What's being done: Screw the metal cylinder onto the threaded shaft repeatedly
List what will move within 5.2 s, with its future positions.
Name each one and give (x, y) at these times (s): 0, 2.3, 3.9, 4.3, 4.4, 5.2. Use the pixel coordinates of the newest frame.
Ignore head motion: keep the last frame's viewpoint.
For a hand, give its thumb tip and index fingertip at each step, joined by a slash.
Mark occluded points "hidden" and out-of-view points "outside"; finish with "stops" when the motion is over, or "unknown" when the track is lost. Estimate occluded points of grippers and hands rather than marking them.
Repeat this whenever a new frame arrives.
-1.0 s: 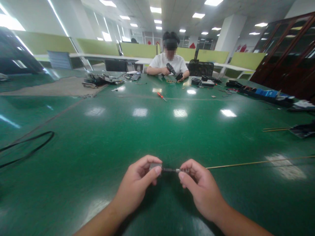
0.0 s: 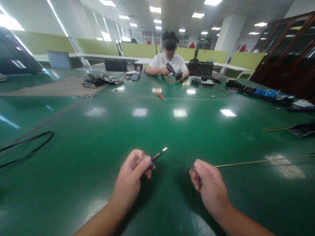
small metal coil spring: (193, 169) (176, 185) hidden hidden hidden hidden
left hand: (150, 156)/(145, 162) (171, 198)/(176, 188) unknown
right hand: (195, 162)/(195, 183) (176, 195)/(170, 186) (162, 227)/(158, 205) (162, 235)/(158, 207) (162, 235)/(158, 207) (179, 186)/(175, 157)

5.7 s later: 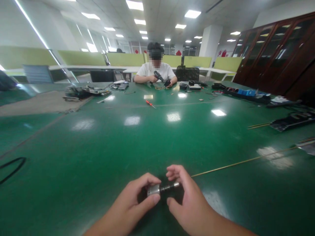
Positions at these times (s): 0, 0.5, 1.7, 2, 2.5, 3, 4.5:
left hand: (160, 195)/(161, 190) (162, 190)/(166, 188) (160, 190)/(167, 183) (161, 189)/(167, 183) (161, 187)/(166, 181) (161, 188)/(166, 183) (160, 187)/(166, 184)
right hand: (173, 202)/(168, 172) (175, 200)/(167, 185) (167, 195)/(164, 192) (166, 192)/(163, 193) (167, 190)/(165, 191) stops

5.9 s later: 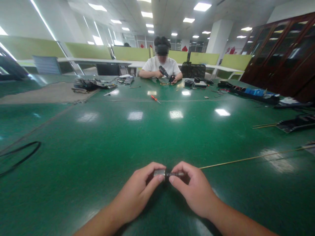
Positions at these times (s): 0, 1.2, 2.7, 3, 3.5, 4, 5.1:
small metal coil spring: (175, 174) (176, 173) (177, 172) (177, 172) (178, 172) (179, 171) (181, 170)
left hand: (163, 175)/(168, 175) (161, 174)/(166, 174) (159, 172)/(165, 172) (159, 172)/(164, 171) (158, 171)/(163, 169) stops
right hand: (172, 179)/(172, 181) (172, 177)/(174, 180) (173, 176)/(174, 178) (173, 175)/(175, 179) (174, 174)/(176, 178) (174, 174)/(176, 177) (176, 173)/(179, 176)

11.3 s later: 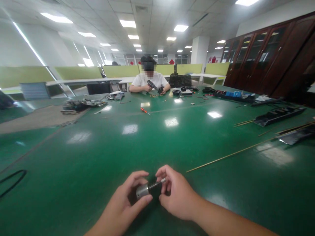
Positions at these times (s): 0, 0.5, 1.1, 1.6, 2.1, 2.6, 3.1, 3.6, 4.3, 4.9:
thick metal cylinder with spring-wound shaft: (148, 189) (149, 193) (151, 193) (151, 194) (151, 194) (151, 195) (151, 194) (150, 194) stops
left hand: (150, 193)/(149, 178) (150, 197)/(151, 192) (151, 199)/(153, 192) (151, 199)/(152, 192) (152, 198)/(152, 192) (152, 200)/(152, 192) (152, 199)/(153, 192) (151, 199)/(152, 192) stops
right hand: (164, 198)/(156, 179) (163, 201)/(154, 187) (159, 199)/(155, 196) (160, 199)/(156, 199) (159, 198)/(157, 199) (159, 197)/(157, 198) (159, 199)/(157, 199) (159, 198)/(157, 198) (158, 197)/(157, 198) (157, 195)/(157, 196)

